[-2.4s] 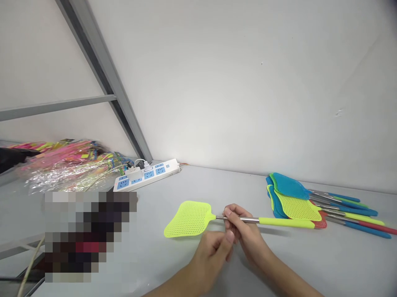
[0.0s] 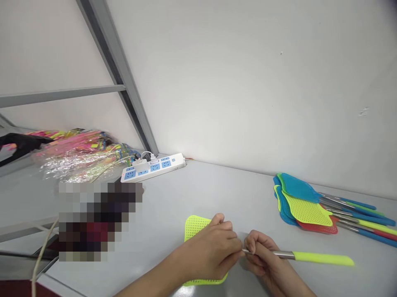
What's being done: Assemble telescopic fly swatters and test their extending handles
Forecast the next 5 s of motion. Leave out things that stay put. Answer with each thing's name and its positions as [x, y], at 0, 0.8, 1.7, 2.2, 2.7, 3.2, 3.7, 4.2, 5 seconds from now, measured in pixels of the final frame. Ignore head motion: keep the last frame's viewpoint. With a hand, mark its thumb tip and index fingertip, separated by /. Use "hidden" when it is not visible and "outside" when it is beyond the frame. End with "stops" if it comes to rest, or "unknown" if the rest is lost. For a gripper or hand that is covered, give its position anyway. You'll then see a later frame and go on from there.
neon yellow telescopic fly swatter: [264, 253] [262, 247] [255, 232] [238, 237] [249, 235] [252, 234] [240, 238] [239, 237] [231, 226]
left hand: [240, 255]/[232, 263] [233, 247]/[224, 254] [229, 234]/[249, 226] [232, 242]/[240, 248] [234, 231]/[232, 239] [233, 225]/[228, 234] [240, 239]/[241, 245] [241, 240]/[234, 243] [239, 233]/[232, 232]
right hand: [249, 240]/[255, 253] [253, 235]/[262, 249] [257, 227]/[263, 236] [249, 235]/[256, 242] [258, 230]/[267, 243] [263, 228]/[270, 242] [254, 234]/[260, 245] [259, 235]/[267, 250] [254, 226]/[260, 248]

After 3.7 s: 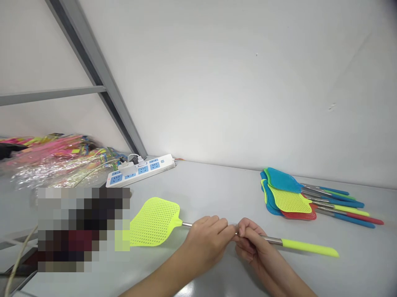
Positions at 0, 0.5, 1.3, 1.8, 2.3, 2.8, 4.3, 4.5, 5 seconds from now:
neon yellow telescopic fly swatter: [227, 232] [226, 231] [218, 222] [211, 228] [201, 229] [205, 221] [192, 220] stops
left hand: [228, 233]/[229, 239] [228, 234]/[222, 238] [226, 228]/[220, 228] [224, 237]/[232, 239] [219, 235]/[227, 242] [224, 227]/[216, 231] [224, 231]/[232, 233] [229, 231]/[231, 235] [231, 229]/[228, 236]
right hand: [240, 227]/[245, 236] [244, 227]/[251, 240] [241, 219]/[245, 240] [235, 223]/[238, 245] [234, 227]/[241, 248] [242, 224]/[254, 244] [236, 222]/[244, 244] [237, 222]/[247, 244] [238, 224]/[249, 243]

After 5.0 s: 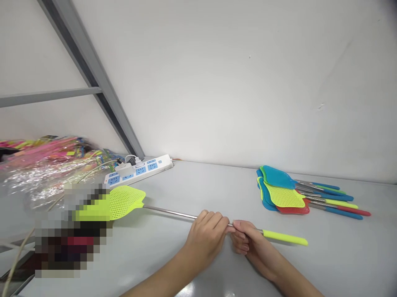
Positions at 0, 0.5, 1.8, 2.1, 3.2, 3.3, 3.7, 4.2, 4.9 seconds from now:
neon yellow telescopic fly swatter: [191, 217] [196, 213] [192, 214] [189, 213] [177, 218] [173, 220] [171, 220] [171, 214] [178, 215]
left hand: [228, 225]/[225, 232] [229, 223]/[222, 227] [226, 222]/[229, 217] [225, 224]/[229, 218] [232, 230]/[234, 229] [232, 230]/[231, 232] [231, 233]/[225, 235] [233, 234]/[218, 238] [231, 230]/[217, 235]
right hand: [235, 220]/[245, 237] [240, 221]/[254, 237] [248, 212]/[259, 235] [246, 213]/[257, 238] [240, 219]/[247, 246] [238, 222]/[247, 246] [237, 227]/[245, 245] [238, 227]/[251, 250] [243, 226]/[258, 249]

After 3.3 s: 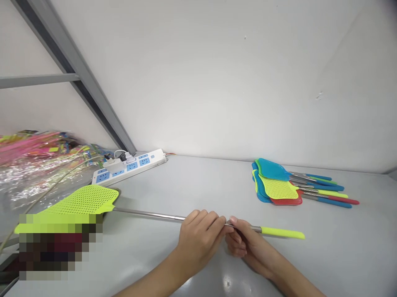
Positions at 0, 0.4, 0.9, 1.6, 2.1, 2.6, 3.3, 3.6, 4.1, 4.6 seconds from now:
neon yellow telescopic fly swatter: [165, 217] [162, 217] [163, 211] [170, 213] [170, 210] [166, 209] [162, 206] stops
left hand: [226, 225]/[224, 227] [225, 227]/[219, 230] [226, 229]/[211, 234] [225, 225]/[210, 231] [222, 225]/[205, 227] [219, 226]/[200, 226] [212, 219]/[195, 219] [208, 218]/[191, 217] [206, 217]/[189, 216] [199, 214]/[184, 214]
right hand: [232, 216]/[240, 240] [230, 221]/[239, 239] [232, 222]/[244, 244] [236, 221]/[252, 244] [238, 220]/[253, 242] [239, 218]/[253, 241] [243, 216]/[258, 236] [244, 215]/[260, 234] [248, 214]/[265, 232] [250, 213]/[268, 231]

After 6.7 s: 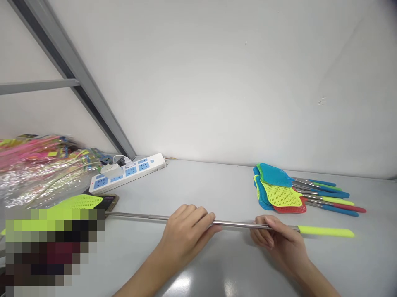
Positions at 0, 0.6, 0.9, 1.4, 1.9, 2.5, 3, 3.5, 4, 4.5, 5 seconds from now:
neon yellow telescopic fly swatter: [172, 219] [171, 228] [162, 230] [162, 227] [164, 226] [171, 227] [166, 235] [162, 231] [165, 221] [155, 218] [154, 214]
left hand: [215, 227]/[213, 222] [219, 230]/[224, 226] [219, 233]/[225, 230] [221, 234]/[223, 229] [218, 236]/[208, 227] [213, 236]/[204, 227] [217, 235]/[217, 227] [215, 233]/[220, 226] [213, 237]/[229, 231] [215, 228]/[224, 219] [219, 232]/[229, 225]
right hand: [266, 218]/[276, 243] [268, 220]/[278, 252] [268, 221]/[272, 262] [260, 219]/[275, 258] [265, 222]/[283, 250] [275, 222]/[296, 249] [282, 215]/[297, 245] [279, 212]/[289, 242] [299, 208]/[306, 233] [264, 215]/[265, 246] [252, 222]/[251, 253]

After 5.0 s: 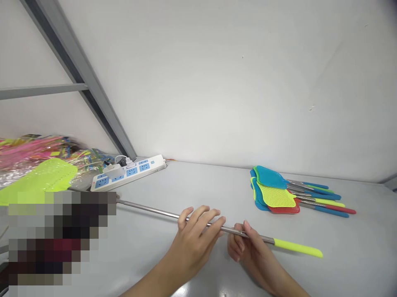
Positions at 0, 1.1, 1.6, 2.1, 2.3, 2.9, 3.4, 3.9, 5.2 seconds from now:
neon yellow telescopic fly swatter: [155, 211] [148, 219] [155, 216] [147, 211] [148, 209] [149, 209] [155, 207] [147, 206] [147, 206]
left hand: [216, 229]/[225, 222] [222, 237]/[222, 233] [219, 230]/[216, 228] [206, 217]/[202, 221] [205, 215]/[202, 219] [203, 213]/[199, 215] [203, 218]/[201, 215] [215, 222]/[210, 215] [215, 227]/[203, 223]
right hand: [247, 220]/[246, 248] [240, 232]/[250, 254] [244, 231]/[260, 253] [252, 222]/[269, 242] [255, 220]/[272, 240] [261, 219]/[277, 237] [262, 220]/[274, 242] [251, 225]/[260, 250] [248, 225]/[262, 250]

